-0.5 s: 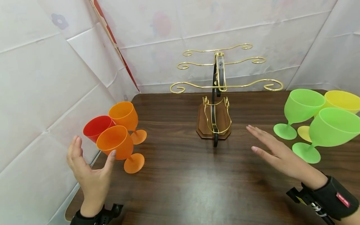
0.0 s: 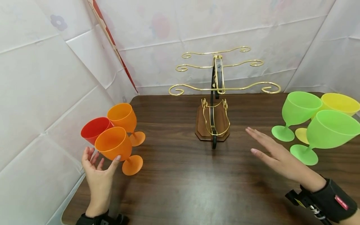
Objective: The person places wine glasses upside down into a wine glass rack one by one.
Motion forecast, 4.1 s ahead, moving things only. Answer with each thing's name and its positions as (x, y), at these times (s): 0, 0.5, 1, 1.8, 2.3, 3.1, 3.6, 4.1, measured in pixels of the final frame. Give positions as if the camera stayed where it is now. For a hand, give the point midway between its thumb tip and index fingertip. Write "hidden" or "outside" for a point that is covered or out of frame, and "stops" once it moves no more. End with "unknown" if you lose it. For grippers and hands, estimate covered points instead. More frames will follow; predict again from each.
orange plastic wine glass: (115, 146) (117, 147) (119, 140) (173, 135) (206, 138) (225, 143) (221, 155) (218, 162)
left hand: (97, 150) (113, 150) (118, 143) (169, 139) (200, 140) (216, 145) (206, 140) (210, 149)
right hand: (246, 141) (247, 141) (247, 141) (241, 142) (233, 142) (224, 143) (225, 152) (218, 165)

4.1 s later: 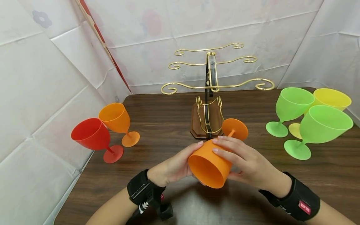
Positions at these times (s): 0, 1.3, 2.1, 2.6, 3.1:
orange plastic wine glass: (213, 162) (216, 155) (212, 146) (196, 131) (185, 115)
left hand: (205, 149) (208, 150) (204, 150) (189, 134) (178, 119)
right hand: (213, 165) (219, 149) (214, 149) (212, 120) (204, 99)

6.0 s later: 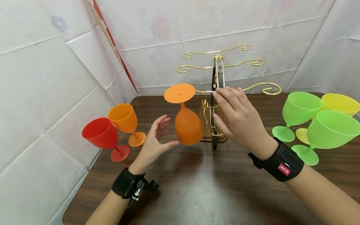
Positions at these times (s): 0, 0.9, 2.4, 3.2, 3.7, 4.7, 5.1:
red plastic wine glass: (102, 136) (102, 136) (103, 135) (94, 133) (122, 137) (194, 144) (199, 144)
left hand: (167, 129) (119, 152) (98, 140) (89, 137) (117, 141) (185, 145) (191, 146)

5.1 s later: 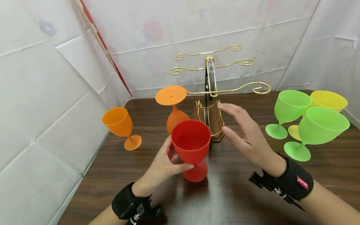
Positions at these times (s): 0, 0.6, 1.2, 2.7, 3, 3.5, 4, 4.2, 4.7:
red plastic wine glass: (192, 145) (206, 148) (211, 153) (212, 160) (213, 157) (214, 154) (203, 153) (195, 151) (183, 152)
left hand: (184, 147) (198, 150) (194, 151) (198, 155) (196, 152) (202, 156) (193, 156) (185, 155) (173, 156)
right hand: (216, 118) (209, 145) (212, 153) (212, 153) (212, 152) (210, 154) (210, 143) (211, 123) (202, 101)

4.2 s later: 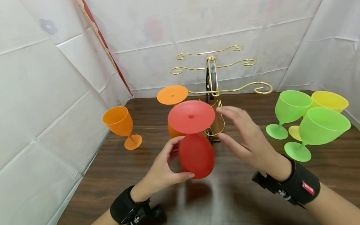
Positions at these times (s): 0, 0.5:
red plastic wine glass: (196, 151) (185, 151)
left hand: (186, 155) (174, 155)
right hand: (213, 123) (204, 100)

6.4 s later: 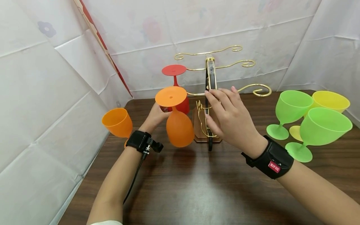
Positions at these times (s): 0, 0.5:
left hand: (169, 103) (157, 109)

